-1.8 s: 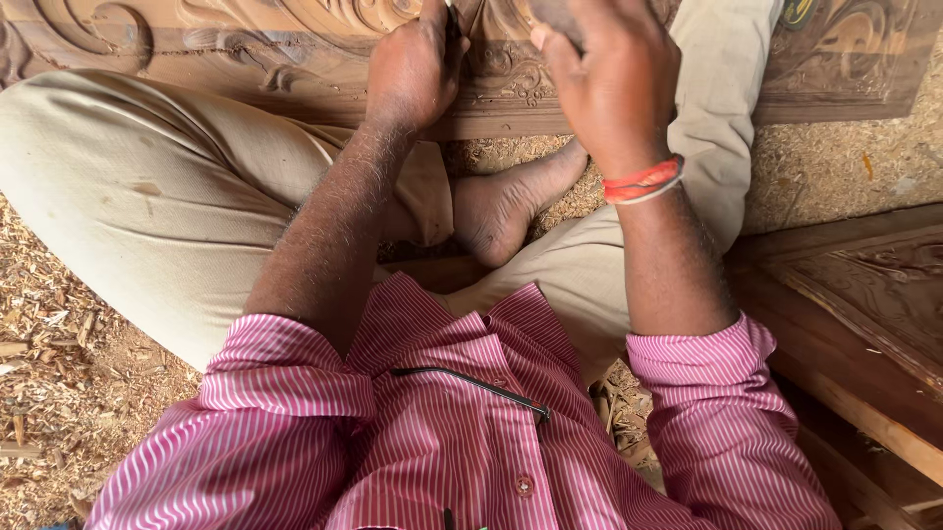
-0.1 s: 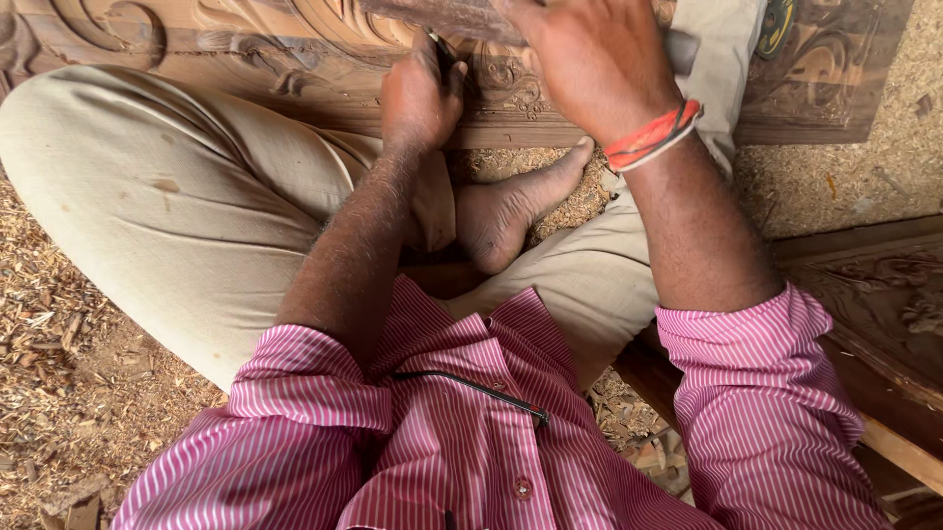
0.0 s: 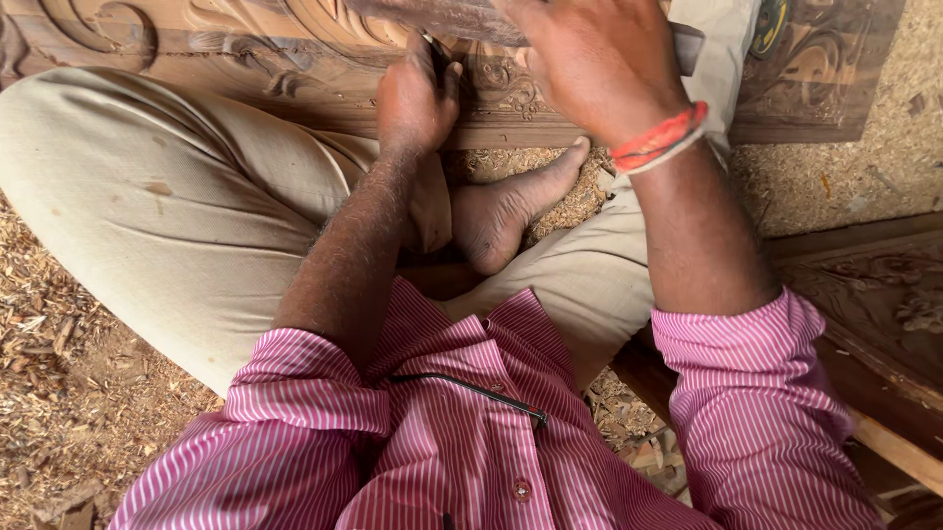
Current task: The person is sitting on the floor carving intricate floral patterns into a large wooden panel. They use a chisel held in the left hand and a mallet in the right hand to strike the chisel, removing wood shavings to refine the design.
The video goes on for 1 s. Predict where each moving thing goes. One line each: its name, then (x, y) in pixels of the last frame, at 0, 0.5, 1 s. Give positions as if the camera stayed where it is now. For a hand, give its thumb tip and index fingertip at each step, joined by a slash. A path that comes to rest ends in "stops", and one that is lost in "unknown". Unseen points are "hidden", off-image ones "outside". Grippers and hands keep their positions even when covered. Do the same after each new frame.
dark wooden bar mallet: (508, 21) (502, 16) (621, 117)
left hand: (454, 67)/(425, 44) (452, 74)/(433, 58) (472, 30)/(456, 23)
right hand: (540, 35)/(512, 3) (522, 52)/outside (598, 131)/(602, 105)

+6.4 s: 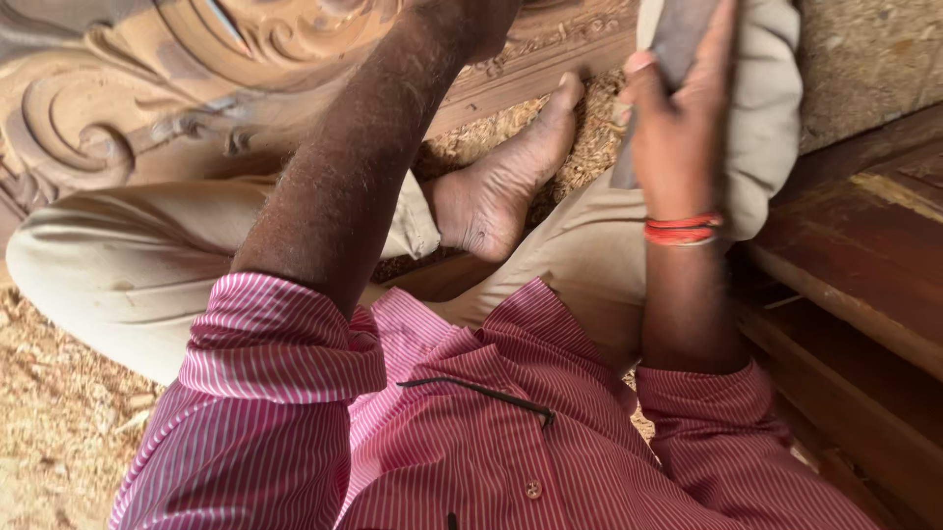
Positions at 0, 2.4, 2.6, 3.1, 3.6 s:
dark wooden bar mallet: (670, 59) (663, 81) (608, 94) (639, 99) (617, 102)
metal carving chisel: hidden (536, 28) (541, 34) (530, 57) hidden
left hand: (503, 23)/(514, 1) (514, 24)/outside (494, 43)/(504, 29) (498, 57)/(507, 48) (385, 18)/(395, 24)
right hand: (632, 69)/outside (602, 133)/(693, 63) (580, 154)/(637, 69) (581, 161)/(659, 100) (579, 152)/(646, 90)

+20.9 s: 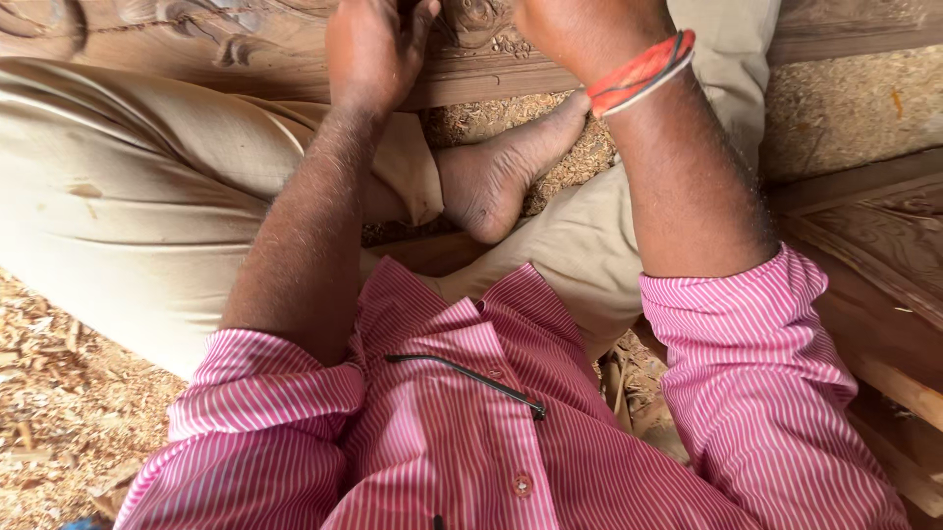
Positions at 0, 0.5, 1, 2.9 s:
dark wooden bar mallet: hidden (574, 1) (639, 96) (637, 105)
metal carving chisel: hidden (390, 7) hidden (426, 25)
left hand: (430, 1)/(410, 7) outside/(423, 5) outside (467, 3)/(468, 18)

